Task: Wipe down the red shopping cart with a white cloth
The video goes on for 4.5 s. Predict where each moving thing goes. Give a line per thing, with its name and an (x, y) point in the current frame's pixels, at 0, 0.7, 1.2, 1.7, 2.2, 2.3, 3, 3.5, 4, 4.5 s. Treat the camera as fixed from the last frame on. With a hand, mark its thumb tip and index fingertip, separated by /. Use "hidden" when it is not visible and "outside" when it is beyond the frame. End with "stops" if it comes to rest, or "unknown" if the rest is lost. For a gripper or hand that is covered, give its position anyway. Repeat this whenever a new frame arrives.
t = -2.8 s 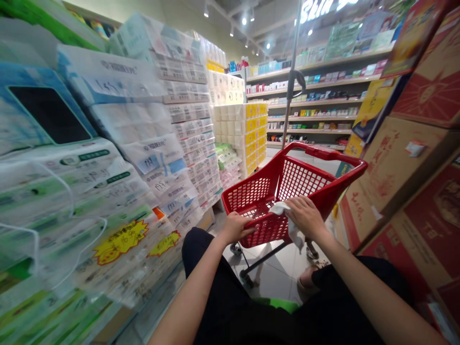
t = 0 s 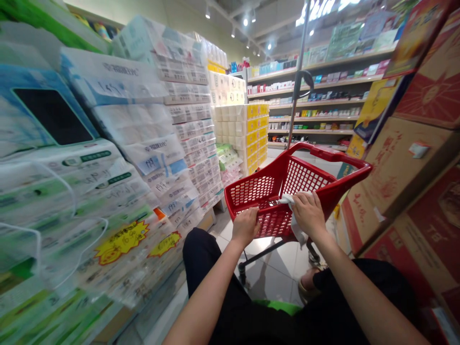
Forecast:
white cloth: (295, 217) (282, 223) (319, 206) (278, 225) (263, 230) (262, 231) (270, 230) (258, 234) (281, 252) (255, 238)
left hand: (257, 222)/(258, 210) (259, 227)/(263, 206) (260, 225)/(263, 205) (266, 223)/(262, 202) (256, 222)/(260, 212) (254, 220)/(257, 213) (268, 215)/(267, 213) (255, 220)/(256, 216) (285, 240)/(282, 229) (261, 226)/(260, 219)
right hand: (292, 205)/(288, 198) (282, 214)/(282, 205) (317, 198)/(316, 192) (275, 214)/(276, 210) (287, 210)/(280, 204) (292, 207)/(287, 204) (291, 206)/(287, 204) (285, 199)/(285, 202) (288, 210)/(288, 220) (286, 208)/(289, 217)

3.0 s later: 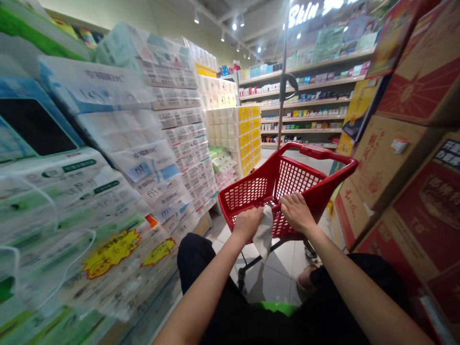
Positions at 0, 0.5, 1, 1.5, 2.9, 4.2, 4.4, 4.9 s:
red shopping cart: (280, 196) (275, 193) (280, 195) (280, 196) (265, 196) stops
white cloth: (264, 232) (252, 236) (275, 254) (249, 240) (267, 254) (269, 251) (246, 239) (261, 244)
left hand: (262, 216)/(261, 215) (249, 222)/(249, 219) (278, 241)/(275, 231) (255, 228)/(254, 221) (269, 232)/(268, 228) (269, 231)/(270, 226) (251, 226)/(254, 220) (266, 227)/(262, 225)
right hand: (284, 206)/(279, 205) (278, 200)/(277, 202) (280, 211)/(281, 221) (279, 209)/(282, 217) (272, 223)/(267, 214) (275, 223)/(271, 205) (274, 224)/(271, 206) (280, 217)/(282, 220)

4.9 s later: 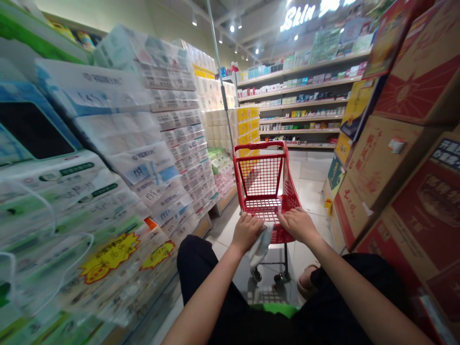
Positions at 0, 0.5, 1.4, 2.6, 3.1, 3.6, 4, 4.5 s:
red shopping cart: (266, 194) (259, 195) (249, 193) (248, 199) stops
white cloth: (261, 244) (273, 257) (276, 241) (281, 242) (245, 222) (285, 242) (248, 221) (266, 229)
left hand: (266, 228)/(262, 226) (278, 243)/(277, 234) (279, 225)/(281, 219) (290, 226)/(288, 216) (247, 209)/(248, 204) (290, 227)/(288, 220) (252, 209)/(252, 203) (270, 220)/(269, 212)
right hand: (279, 217)/(282, 220) (282, 223)/(284, 230) (292, 219)/(291, 224) (295, 219)/(296, 226) (296, 217)/(296, 225) (291, 219)/(292, 224) stops

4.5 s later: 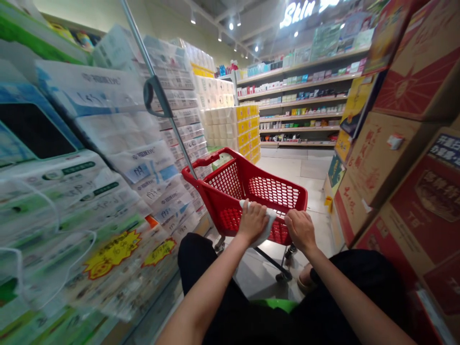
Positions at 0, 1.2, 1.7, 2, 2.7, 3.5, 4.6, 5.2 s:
white cloth: (264, 226) (279, 233) (239, 215) (258, 220) (279, 225) (282, 230) (264, 225) (291, 231)
left hand: (268, 217)/(267, 210) (291, 224)/(288, 217) (245, 204)/(245, 199) (264, 211)/(261, 206) (249, 202)/(248, 200) (242, 207)/(241, 199) (244, 208)/(240, 193) (245, 195)/(241, 193)
right hand: (286, 217)/(288, 222) (288, 218)/(290, 222) (292, 216)/(293, 222) (288, 216)/(290, 221) (288, 216)/(284, 208) (280, 216)/(286, 214) (263, 210)/(270, 210) (295, 219)/(297, 218)

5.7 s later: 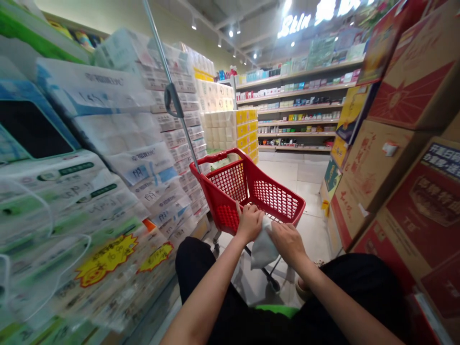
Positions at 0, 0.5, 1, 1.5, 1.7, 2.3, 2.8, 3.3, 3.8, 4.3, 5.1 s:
white cloth: (264, 246) (291, 226) (269, 245) (249, 254) (267, 240) (249, 248) (278, 233) (279, 202) (272, 227) (267, 237) (269, 235)
left hand: (263, 213)/(263, 218) (255, 215)/(257, 220) (246, 212)/(248, 217) (245, 212)/(246, 213) (244, 211)/(245, 212) (244, 214)/(244, 210) (239, 219)/(237, 211) (241, 218)/(239, 211) (239, 212)/(237, 207) (252, 225)/(252, 223) (254, 231)/(253, 228)
right hand: (269, 229)/(272, 230) (292, 217)/(288, 216) (265, 231)/(270, 231) (245, 236)/(253, 237) (264, 231)/(269, 231) (247, 238)/(250, 234) (281, 227)/(274, 220) (276, 205)/(273, 193) (275, 224)/(270, 219) (264, 228)/(262, 226) (271, 228)/(262, 218)

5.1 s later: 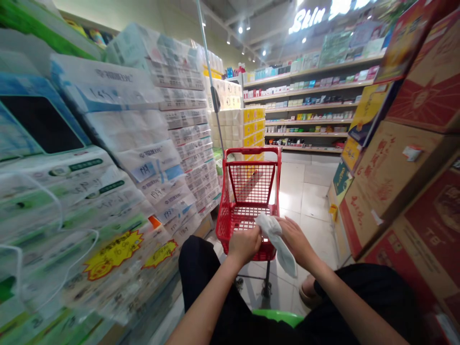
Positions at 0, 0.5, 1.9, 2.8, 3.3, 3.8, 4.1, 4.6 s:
red shopping cart: (249, 203) (258, 210) (261, 198) (265, 200) (272, 197) (271, 195) (266, 193) (257, 199)
white cloth: (277, 241) (289, 211) (287, 226) (297, 233) (290, 250) (298, 245) (286, 240) (300, 234)
left hand: (261, 235)/(259, 231) (277, 245)/(276, 245) (263, 234)/(258, 230) (265, 238)/(270, 219) (280, 241)/(285, 217) (280, 231)/(273, 212) (282, 226)/(278, 212) (263, 218)/(266, 206)
right hand: (279, 233)/(270, 222) (287, 210)/(280, 200) (290, 226)/(286, 217) (297, 230)/(294, 223) (283, 239)/(285, 233) (291, 239)/(292, 232) (285, 224)/(289, 223) (296, 222)/(295, 219)

